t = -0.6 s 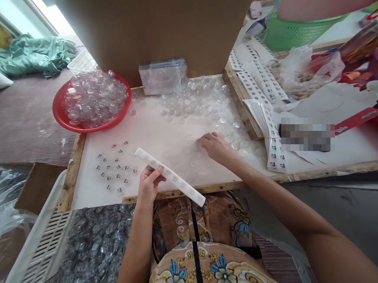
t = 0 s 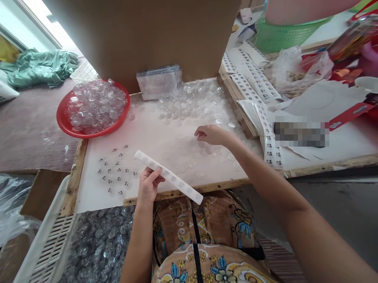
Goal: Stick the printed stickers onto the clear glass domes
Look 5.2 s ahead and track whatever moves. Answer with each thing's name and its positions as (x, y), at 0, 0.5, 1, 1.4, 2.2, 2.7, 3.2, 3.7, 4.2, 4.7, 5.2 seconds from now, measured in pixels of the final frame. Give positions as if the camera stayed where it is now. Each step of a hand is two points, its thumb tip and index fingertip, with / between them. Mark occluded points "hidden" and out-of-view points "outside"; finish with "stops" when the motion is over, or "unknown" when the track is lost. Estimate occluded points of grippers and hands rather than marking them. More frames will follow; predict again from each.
right hand: (200, 138)/(196, 137) (199, 131)/(197, 126) (191, 132)/(186, 132) (191, 129)/(189, 127) (216, 134)/(212, 130) (208, 148)/(205, 143) (220, 149)/(215, 145) (210, 165)/(207, 163) (215, 151)/(211, 152) (207, 148)/(202, 145) (208, 143)/(204, 142)

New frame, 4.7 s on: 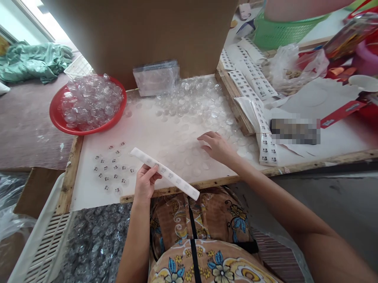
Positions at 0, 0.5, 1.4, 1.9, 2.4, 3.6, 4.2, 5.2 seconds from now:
white strip of panda stickers: (165, 173) (166, 173) (150, 183) (177, 222) (143, 179) (121, 183) stops
small panda sticker: hidden hidden hidden hidden (181, 174) (160, 166) (162, 156) (151, 160)
small panda sticker: hidden hidden hidden hidden (170, 177) (147, 172) (149, 179) (149, 175)
left hand: (158, 167)/(157, 165) (159, 166)/(157, 165) (161, 184)/(160, 179) (176, 196)/(181, 199) (155, 177)/(161, 171) (138, 175)/(140, 170) (142, 180)/(144, 174) (141, 176)/(142, 171)
right hand: (205, 145)/(199, 142) (205, 140)/(202, 139) (184, 178)/(176, 178) (182, 172)/(173, 175) (175, 179)/(173, 174) (163, 165)/(162, 168) (163, 155)/(165, 155) (154, 170)/(154, 172)

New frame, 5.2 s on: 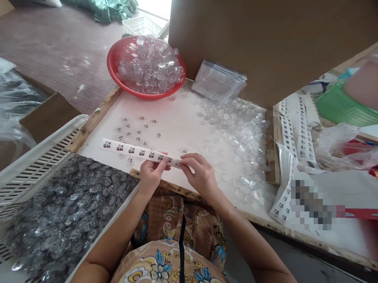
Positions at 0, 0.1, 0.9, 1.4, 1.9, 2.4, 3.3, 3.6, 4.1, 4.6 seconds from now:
white strip of panda stickers: (146, 154) (146, 153) (150, 155) (148, 155) (148, 154) (151, 159) (154, 156) (156, 158) (156, 160) (160, 159)
small panda sticker: (179, 164) (189, 155) (190, 154) (191, 154) (192, 154) stops
small panda sticker: (169, 160) (169, 160) (172, 164) (173, 162) (194, 157) (187, 168) hidden hidden (185, 163) (185, 163)
left hand: (167, 159)/(167, 155) (167, 159)/(167, 156) (170, 163)/(171, 160) (169, 161)/(172, 157) (158, 157)/(164, 158) (159, 163)/(165, 166) (165, 163)/(170, 150) (167, 163)/(174, 157) (163, 162)/(173, 161) (165, 162)/(167, 147)
right hand: (184, 161)/(181, 163) (191, 156)/(191, 157) (192, 156)/(191, 156) (178, 164)/(175, 163) (196, 160)/(197, 162) (189, 169)/(189, 171) (176, 166)/(171, 164) (189, 163)/(190, 164) (200, 164)/(202, 166) (196, 160)/(196, 154)

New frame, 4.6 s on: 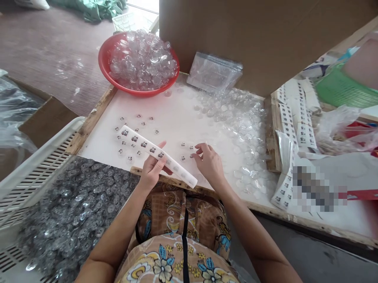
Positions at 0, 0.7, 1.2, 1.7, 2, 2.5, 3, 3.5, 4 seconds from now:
white strip of panda stickers: (159, 155) (165, 154) (167, 158) (167, 158) (170, 159) (169, 158) (167, 175) (169, 174) (176, 172)
left hand: (164, 158)/(165, 143) (165, 155)/(169, 152) (165, 156)/(169, 154) (165, 157)/(169, 154) (168, 157)/(167, 145) (166, 155)/(170, 152) (152, 153)/(157, 153) (154, 152)/(159, 153) (166, 158)/(168, 151)
right hand: (195, 154)/(195, 148) (178, 162)/(173, 160) (211, 157)/(214, 160) (205, 162)/(205, 162) (197, 154)/(195, 151) (175, 160)/(174, 162) (205, 168)/(207, 171) (200, 175)/(199, 176) (190, 159)/(188, 157)

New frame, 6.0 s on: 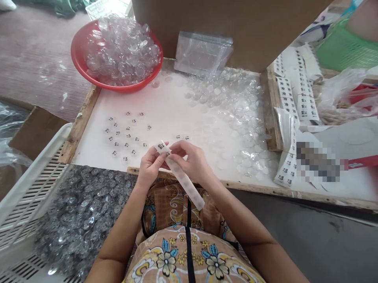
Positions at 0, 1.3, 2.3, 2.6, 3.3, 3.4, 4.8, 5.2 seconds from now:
white strip of panda stickers: (180, 174) (182, 176) (182, 176) (182, 176) (175, 184) (138, 195) (178, 147) (173, 142)
blank white backing strip: hidden hidden hidden hidden hidden hidden (193, 136) (205, 214)
left hand: (165, 154)/(166, 143) (164, 152)/(167, 146) (174, 160)/(172, 148) (174, 160)/(172, 148) (156, 152)/(160, 145) (143, 147)/(151, 141) (183, 152)/(180, 152) (180, 148)/(175, 145)
right hand: (173, 154)/(172, 151) (218, 161)/(218, 162) (201, 145)/(202, 145) (220, 148)/(222, 151) (207, 149)/(204, 145) (207, 149)/(204, 144) (210, 152)/(209, 156) (230, 207)/(226, 205)

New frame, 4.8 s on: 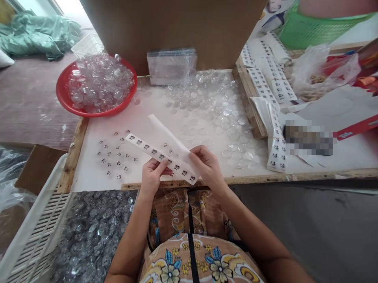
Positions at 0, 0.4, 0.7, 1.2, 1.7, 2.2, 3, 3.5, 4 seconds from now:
white strip of panda stickers: (161, 157) (156, 154) (156, 155) (156, 154) (157, 152) (154, 152) (154, 151) (157, 153) (144, 159)
blank white backing strip: (174, 144) (205, 217) (259, 188) (260, 185) (281, 196) (285, 121) (291, 111) (265, 114) (265, 114)
left hand: (167, 161)/(166, 161) (162, 158)/(159, 156) (164, 159)/(160, 156) (165, 157)/(160, 155) (166, 157)/(160, 154) (164, 158)/(158, 155) (164, 157)/(159, 154) (165, 158)/(161, 156) (158, 160)/(155, 155)
right hand: (190, 156)/(191, 160) (227, 205)/(225, 204) (252, 191)/(255, 193) (257, 185)/(257, 187) (267, 214)/(254, 208) (311, 143)/(305, 139) (305, 135)/(304, 128) (265, 144)/(262, 137) (183, 161)/(183, 160)

